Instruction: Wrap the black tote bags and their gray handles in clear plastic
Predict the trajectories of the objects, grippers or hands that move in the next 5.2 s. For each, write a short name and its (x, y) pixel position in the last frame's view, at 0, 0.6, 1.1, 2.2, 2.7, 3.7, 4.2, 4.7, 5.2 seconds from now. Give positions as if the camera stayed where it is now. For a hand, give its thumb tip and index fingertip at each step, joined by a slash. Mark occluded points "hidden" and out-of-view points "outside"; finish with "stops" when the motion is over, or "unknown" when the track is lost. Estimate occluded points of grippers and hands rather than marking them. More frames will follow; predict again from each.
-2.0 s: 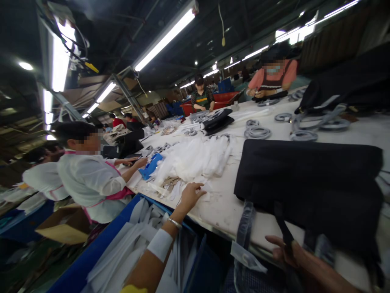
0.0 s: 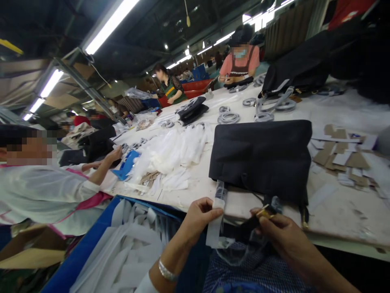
translucent white plastic sleeve: (215, 223) (221, 235) (230, 247) (231, 242) (235, 254) (232, 245) (236, 250) (235, 237) (234, 234)
left hand: (223, 211)/(216, 212) (234, 228)/(231, 225) (241, 233)/(243, 236) (239, 234)/(242, 227) (242, 233)/(248, 245) (239, 227)/(244, 240) (245, 232)/(248, 238) (244, 228)/(240, 225) (241, 229)/(236, 222)
right hand: (257, 215)/(253, 221) (247, 205)/(241, 203) (249, 209)/(246, 211) (244, 217)/(245, 212) (243, 215)/(246, 211) (246, 215)/(250, 211) (245, 216)/(249, 214) stops

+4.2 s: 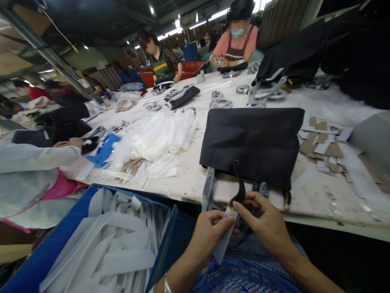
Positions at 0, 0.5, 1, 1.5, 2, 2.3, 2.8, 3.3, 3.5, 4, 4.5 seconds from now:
translucent white plastic sleeve: (225, 234) (225, 222) (224, 220) (227, 225) (227, 225) (230, 218) (237, 213) (233, 197) (237, 194) (236, 210) (235, 185)
left hand: (235, 218)/(236, 222) (234, 214)/(229, 211) (231, 215)/(225, 208) (235, 212)/(232, 206) (232, 201)/(229, 201) (235, 201)/(231, 198) (239, 191)/(235, 187) (236, 177)/(228, 171) (225, 178)/(228, 178) (245, 241)/(242, 245) (244, 245)/(240, 248)
right hand: (236, 203)/(239, 200) (235, 203)/(239, 201) (236, 203)/(239, 202) (238, 193)/(237, 192) (235, 197)/(239, 199) (238, 186)/(236, 188) (239, 174)/(238, 180) (235, 181)/(235, 185) (236, 185)/(236, 186) (231, 200)/(230, 211) (233, 180)/(234, 189)

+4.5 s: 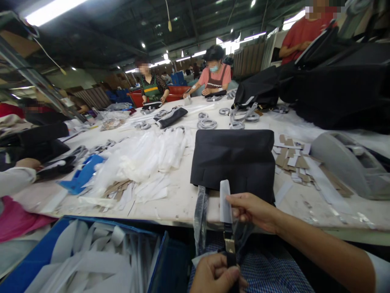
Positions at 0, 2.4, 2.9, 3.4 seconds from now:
black tote bag with gray handles: (233, 164) (250, 151) (239, 155) (226, 159)
translucent white plastic sleeve: (225, 202) hidden hidden (217, 200)
right hand: (223, 197)/(225, 207) (256, 186)/(282, 165) unknown

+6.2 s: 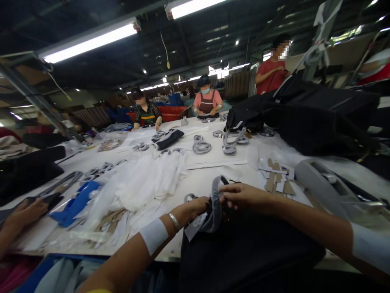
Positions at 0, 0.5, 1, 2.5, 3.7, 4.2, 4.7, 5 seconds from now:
black tote bag with gray handles: (244, 248) (241, 250) (243, 255) (241, 255) (263, 247) (248, 186) (210, 227) (222, 222)
translucent white plastic sleeve: hidden hidden hidden (218, 209) (226, 191) hidden hidden hidden
left hand: (224, 204)/(221, 208) (218, 213)/(215, 210) unknown
right hand: (223, 201)/(215, 196) (230, 209)/(226, 211) (222, 218)/(214, 202) (247, 252)/(230, 249) (273, 197)/(267, 188) (213, 158)/(215, 152) (237, 214)/(221, 192) (263, 223)/(258, 203)

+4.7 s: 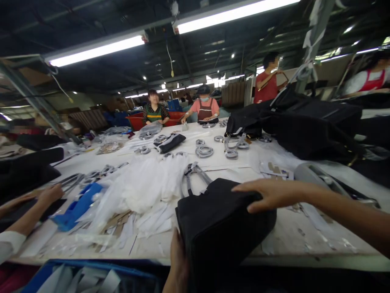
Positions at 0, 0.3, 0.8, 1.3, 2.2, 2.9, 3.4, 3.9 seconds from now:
black tote bag with gray handles: (222, 224) (232, 220) (239, 217) (242, 208) (233, 206) (257, 204) (242, 225) (248, 223)
left hand: (180, 218)/(196, 218) (196, 209)/(197, 211) (197, 200)/(201, 201) (212, 204)/(207, 208) (201, 213)/(200, 213) unknown
right hand: (250, 209)/(233, 190) (273, 219)/(265, 201) (296, 197)/(272, 196) (257, 190)/(247, 183) unknown

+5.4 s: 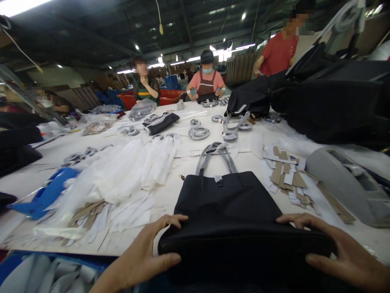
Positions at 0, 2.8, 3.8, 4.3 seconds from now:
black tote bag with gray handles: (238, 228) (238, 220) (237, 225) (233, 230)
left hand: (178, 255)/(181, 225) (187, 227)/(180, 226) (174, 236)/(182, 224) (179, 224)/(179, 219)

